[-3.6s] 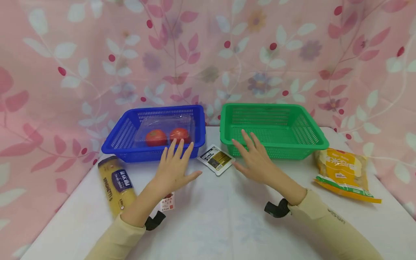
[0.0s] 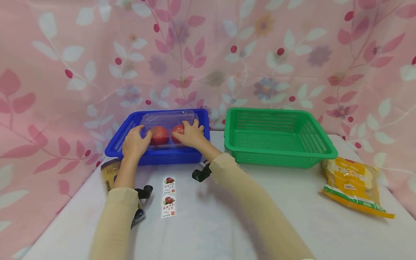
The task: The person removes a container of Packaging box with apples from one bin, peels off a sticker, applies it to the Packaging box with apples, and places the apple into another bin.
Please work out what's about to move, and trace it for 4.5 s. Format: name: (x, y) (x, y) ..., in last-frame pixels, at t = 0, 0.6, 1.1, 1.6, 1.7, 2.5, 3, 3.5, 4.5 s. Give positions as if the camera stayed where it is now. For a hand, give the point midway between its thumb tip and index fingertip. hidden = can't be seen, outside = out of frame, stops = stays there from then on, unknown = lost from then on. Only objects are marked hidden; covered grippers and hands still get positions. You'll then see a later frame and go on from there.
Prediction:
clear plastic box of apples: (169, 130) (168, 121) (181, 119) (197, 121) (200, 122) (228, 146) (238, 171) (242, 182) (240, 194)
left hand: (144, 128) (143, 116) (154, 115) (170, 122) (174, 124) (201, 158) (209, 185) (212, 195) (212, 207)
right hand: (176, 127) (179, 116) (193, 111) (212, 114) (217, 117) (248, 145) (261, 172) (263, 187) (260, 201)

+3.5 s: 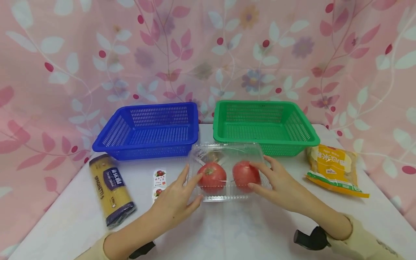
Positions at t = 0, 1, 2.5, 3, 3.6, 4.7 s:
clear plastic box of apples: (228, 171) (227, 182) stops
white sticker backing sheet: (159, 187) (159, 187) (159, 187) (164, 186) (168, 193) (191, 179)
fruit label sticker: (160, 178) (160, 178) (160, 178) (161, 177) (170, 185) (184, 175)
left hand: (200, 185) (201, 196) (162, 180) (163, 192) (170, 195) (184, 182)
right hand: (248, 175) (247, 189) (237, 191) (223, 207) (214, 216) (217, 196)

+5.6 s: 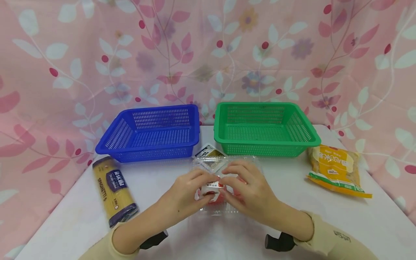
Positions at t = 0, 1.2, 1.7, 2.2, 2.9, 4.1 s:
white sticker backing sheet: (211, 191) (213, 182) (213, 185) (206, 191) (184, 192) (174, 184)
fruit label sticker: (214, 186) (221, 169) (224, 168) (230, 167) (233, 164) (236, 164)
left hand: (215, 190) (211, 183) (206, 190) (194, 196) (173, 203) (175, 190)
right hand: (219, 187) (227, 178) (231, 174) (235, 173) (240, 170) (242, 170)

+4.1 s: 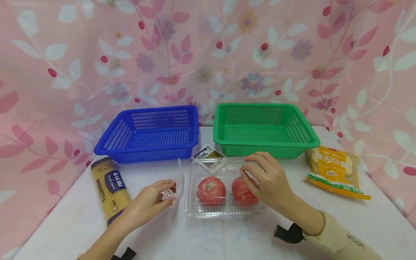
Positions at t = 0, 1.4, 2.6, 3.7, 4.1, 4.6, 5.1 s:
white sticker backing sheet: (173, 185) (161, 186) stops
fruit label sticker: (235, 165) (233, 164) (223, 161) (223, 169) (224, 171) stops
left hand: (174, 191) (153, 203) (216, 170) (216, 181) stops
right hand: (241, 172) (239, 171) (231, 166) (230, 177) (230, 179) (232, 181) (231, 183)

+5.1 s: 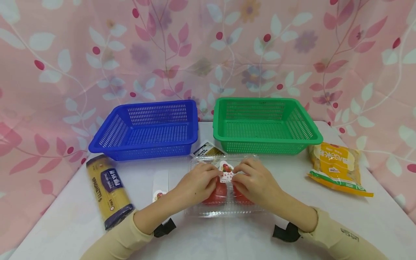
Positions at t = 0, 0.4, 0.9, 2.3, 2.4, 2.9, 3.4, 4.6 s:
left hand: (218, 180) (219, 182) (219, 183) (226, 183) (226, 184) (222, 192) (220, 197) (185, 179)
right hand: (232, 183) (232, 183) (232, 184) (220, 192) (221, 193) (223, 196) (225, 198) (259, 170)

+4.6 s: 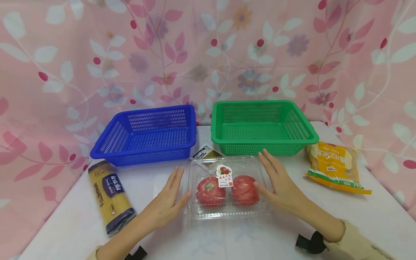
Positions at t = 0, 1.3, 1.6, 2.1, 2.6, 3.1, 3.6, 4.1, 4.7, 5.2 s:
clear plastic box of apples: (227, 186) (227, 185) (227, 186) (226, 185) (227, 182) (228, 177) (230, 168) (234, 151) (242, 131) (249, 121)
fruit label sticker: (225, 176) (225, 175) (225, 175) (224, 175) (224, 171) (226, 166) (228, 156) (232, 139) (241, 120) (246, 109)
left hand: (184, 181) (195, 190) (196, 190) (200, 190) (198, 187) (199, 181) (201, 171) (203, 152) (215, 130) (221, 117)
right hand: (255, 170) (250, 183) (249, 184) (247, 186) (249, 181) (252, 176) (255, 167) (259, 149) (266, 127) (271, 115)

